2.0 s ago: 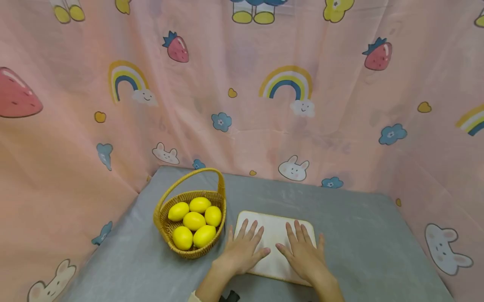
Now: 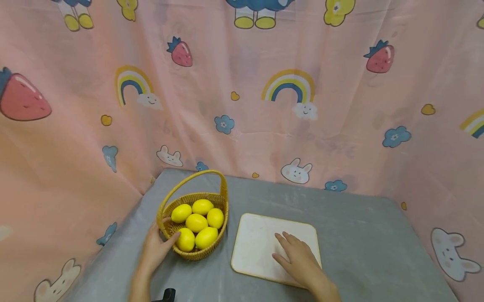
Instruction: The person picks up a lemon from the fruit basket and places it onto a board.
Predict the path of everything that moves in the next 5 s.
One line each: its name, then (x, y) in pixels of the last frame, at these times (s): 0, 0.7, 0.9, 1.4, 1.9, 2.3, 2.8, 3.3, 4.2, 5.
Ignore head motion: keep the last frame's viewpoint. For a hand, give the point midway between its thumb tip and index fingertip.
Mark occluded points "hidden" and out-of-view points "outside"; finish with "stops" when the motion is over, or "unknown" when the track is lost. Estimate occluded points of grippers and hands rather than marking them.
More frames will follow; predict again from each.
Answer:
yellow lemon: (216, 218) (216, 218) (216, 218) (216, 218) (216, 218) (214, 218) (213, 218) (213, 217) (245, 212) (302, 224)
right hand: (281, 244) (271, 238) (260, 234) (233, 226) (221, 216) (219, 219) (217, 218) (217, 217) (248, 211) (304, 222)

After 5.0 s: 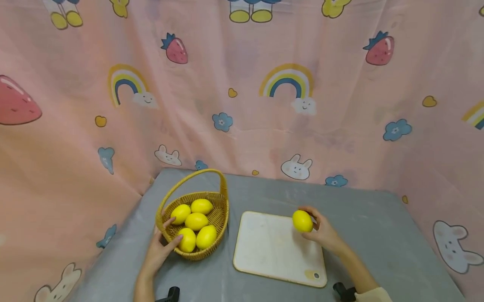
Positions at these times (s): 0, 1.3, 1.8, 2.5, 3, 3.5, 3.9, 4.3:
yellow lemon: (302, 221) (311, 230) (308, 229) (302, 229) stops
right hand: (305, 219) (313, 230) (311, 228) (307, 228) (306, 226) (307, 216) (274, 204) (248, 208)

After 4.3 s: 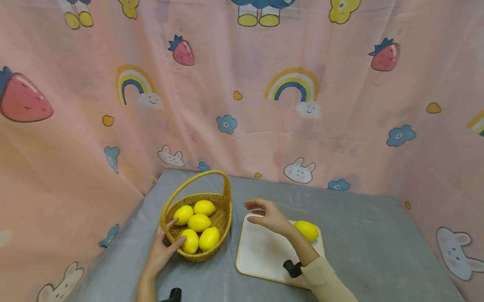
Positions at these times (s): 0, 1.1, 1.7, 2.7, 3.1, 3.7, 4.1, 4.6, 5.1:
yellow lemon: (199, 222) (197, 223) (196, 223) (201, 217) (216, 208) (262, 217) (276, 229) (284, 237) (286, 236)
right hand: (252, 210) (200, 224) (202, 225) (204, 215) (220, 203) (265, 213) (278, 225) (286, 232) (288, 233)

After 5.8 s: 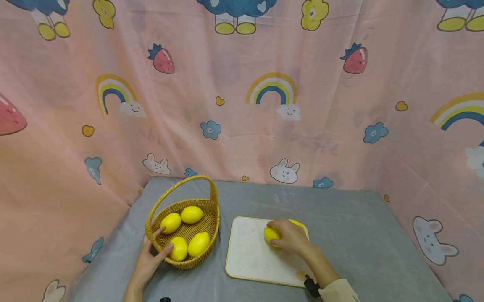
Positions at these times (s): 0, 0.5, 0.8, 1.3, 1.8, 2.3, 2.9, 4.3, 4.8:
yellow lemon: (178, 248) (178, 248) (178, 248) (178, 248) (178, 248) (178, 248) (178, 248) (175, 246) (183, 237)
right hand: (275, 233) (275, 233) (276, 226) (264, 220) (241, 218) (210, 227) (183, 244) (178, 246) (186, 232)

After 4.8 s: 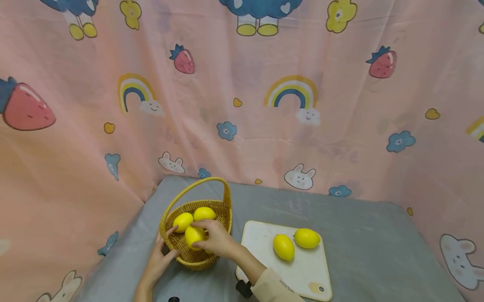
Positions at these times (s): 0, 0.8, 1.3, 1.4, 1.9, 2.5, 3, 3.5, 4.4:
yellow lemon: (195, 237) (240, 223) (253, 231) stops
right hand: (199, 233) (245, 218) (256, 226) (258, 227) (258, 229) (258, 228) (260, 226) (264, 219) (254, 214)

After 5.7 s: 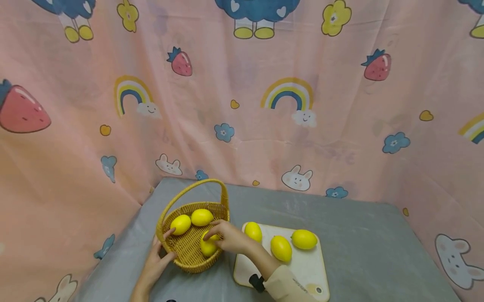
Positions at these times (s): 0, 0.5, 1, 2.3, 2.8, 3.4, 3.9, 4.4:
yellow lemon: (209, 243) (205, 246) (202, 243) (199, 241) (202, 236) (224, 233) (253, 241) (277, 254)
right hand: (218, 240) (213, 242) (207, 238) (202, 239) (205, 231) (228, 227) (259, 236) (281, 247)

